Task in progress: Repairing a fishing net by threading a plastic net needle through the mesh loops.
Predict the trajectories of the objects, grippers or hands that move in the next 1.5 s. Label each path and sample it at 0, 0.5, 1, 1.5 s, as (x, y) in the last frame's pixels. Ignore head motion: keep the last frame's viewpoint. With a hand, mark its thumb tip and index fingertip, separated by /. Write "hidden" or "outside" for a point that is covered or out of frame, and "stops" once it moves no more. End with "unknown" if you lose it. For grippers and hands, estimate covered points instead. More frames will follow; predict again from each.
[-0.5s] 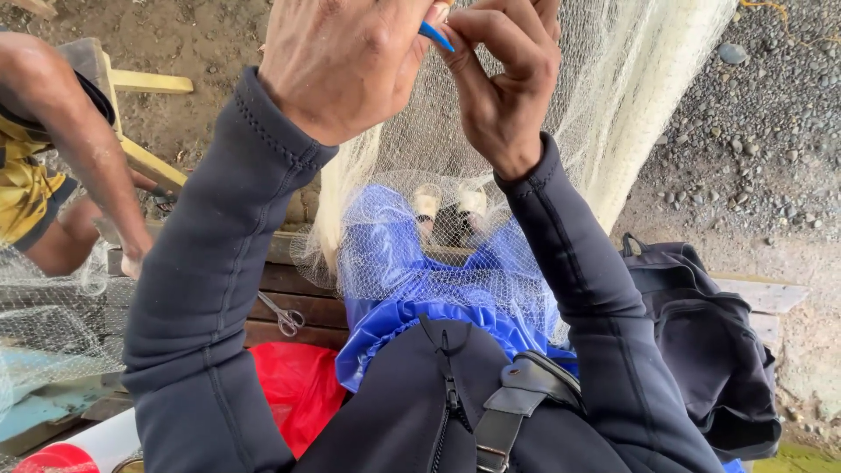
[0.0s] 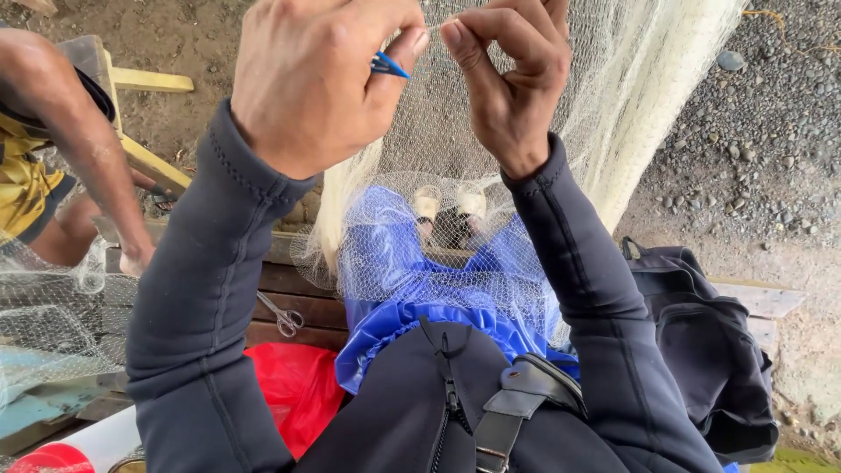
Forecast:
blue plastic net needle: (386, 64) (341, 49) (311, 42) (399, 126)
white fishing net: (568, 112) (572, 110) (564, 109) (566, 82)
left hand: (412, 31)/(397, 45) (415, 37)/(430, 60) (392, 18)/(406, 40) (425, 97)/(439, 54)
right hand: (445, 23)/(453, 44) (432, 22)/(440, 44) (431, 23)/(445, 58) (474, 5)/outside

